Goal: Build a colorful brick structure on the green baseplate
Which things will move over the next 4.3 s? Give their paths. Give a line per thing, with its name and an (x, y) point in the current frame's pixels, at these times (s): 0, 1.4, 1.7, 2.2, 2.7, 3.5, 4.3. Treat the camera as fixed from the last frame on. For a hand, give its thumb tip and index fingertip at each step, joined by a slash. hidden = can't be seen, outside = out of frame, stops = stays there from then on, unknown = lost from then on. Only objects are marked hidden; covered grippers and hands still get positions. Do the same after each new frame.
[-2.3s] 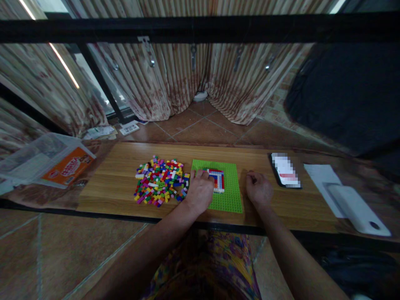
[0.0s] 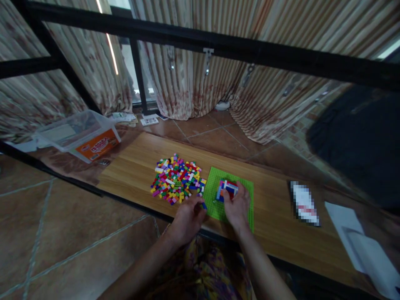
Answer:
left hand: (203, 211)/(207, 204) (222, 199)/(228, 197) (222, 198)/(227, 196) (222, 203)/(227, 195) (223, 204)/(227, 196) (154, 182)/(150, 172) (163, 179)/(160, 172)
right hand: (226, 189)/(237, 182) (251, 200)/(249, 194) (249, 200)/(246, 195) (248, 201)/(243, 197) (246, 202)/(242, 198) (230, 203)/(226, 200) (194, 190)/(190, 191)

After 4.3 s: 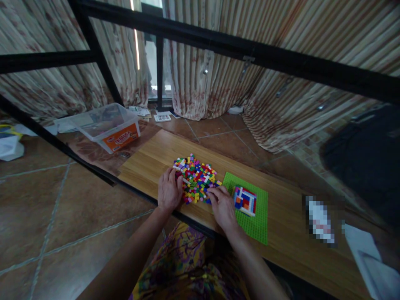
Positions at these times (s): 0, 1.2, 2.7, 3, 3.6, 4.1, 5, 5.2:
right hand: (210, 192)/(205, 192) (252, 206)/(249, 204) (246, 206)/(241, 201) (246, 205)/(241, 199) (249, 205)/(240, 193) (247, 203)/(235, 193) (250, 210)/(246, 197) (250, 211)/(246, 198)

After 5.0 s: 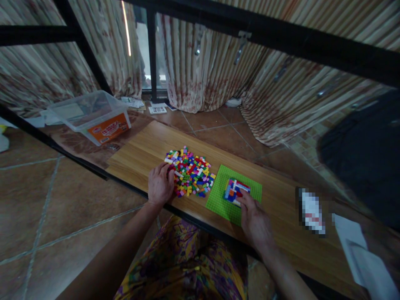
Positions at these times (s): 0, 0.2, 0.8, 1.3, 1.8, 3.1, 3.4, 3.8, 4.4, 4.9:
right hand: (242, 203)/(239, 190) (242, 204)/(238, 191) (229, 207)/(227, 199) (207, 195)/(202, 190) (200, 184)/(198, 183) (206, 176)/(201, 181) (206, 183)/(204, 183) (211, 185)/(210, 185) (204, 179)/(204, 179) (205, 177)/(203, 176)

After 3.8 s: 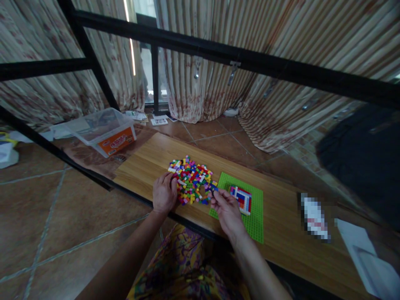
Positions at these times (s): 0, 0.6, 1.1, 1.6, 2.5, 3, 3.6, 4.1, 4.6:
small blue brick: (214, 190) (206, 187) (210, 185) (219, 207) (239, 213) (236, 206) stops
right hand: (214, 192)/(213, 192) (207, 186)/(206, 186) (208, 184)/(206, 184) (219, 209)/(219, 207) (241, 216)/(238, 211) (238, 210)/(236, 207) stops

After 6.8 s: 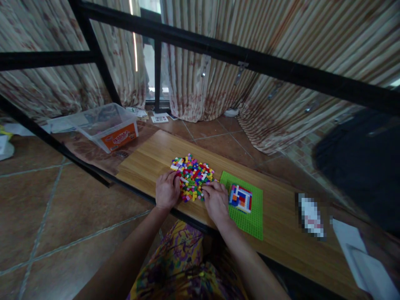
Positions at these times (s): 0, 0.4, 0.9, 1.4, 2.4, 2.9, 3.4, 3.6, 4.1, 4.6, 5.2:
green baseplate with brick structure: (239, 203) (239, 203) (239, 203) (239, 203) (239, 203) (239, 203) (239, 203) (239, 203) (239, 203) (248, 211) (245, 206)
small dark brick: (203, 188) (218, 191) (235, 197) (235, 197) (235, 198) hidden hidden hidden hidden hidden hidden
right hand: (205, 190)/(200, 189) (220, 192)/(217, 191) (237, 200)/(235, 200) (237, 198)/(235, 200) (237, 199)/(236, 201) (241, 207)/(234, 202) (243, 212)/(233, 202) (243, 210)/(233, 202) (249, 202)/(230, 189) (259, 211)/(245, 192) (241, 209)/(252, 192)

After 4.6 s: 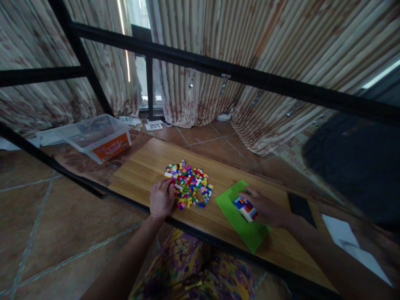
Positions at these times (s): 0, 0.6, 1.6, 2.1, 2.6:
green baseplate with brick structure: (244, 214) (240, 210) (230, 209) stops
right hand: (254, 214)/(240, 195) (237, 213)/(246, 195) (228, 212)/(245, 194) (230, 213)/(245, 196) (232, 213)/(244, 196)

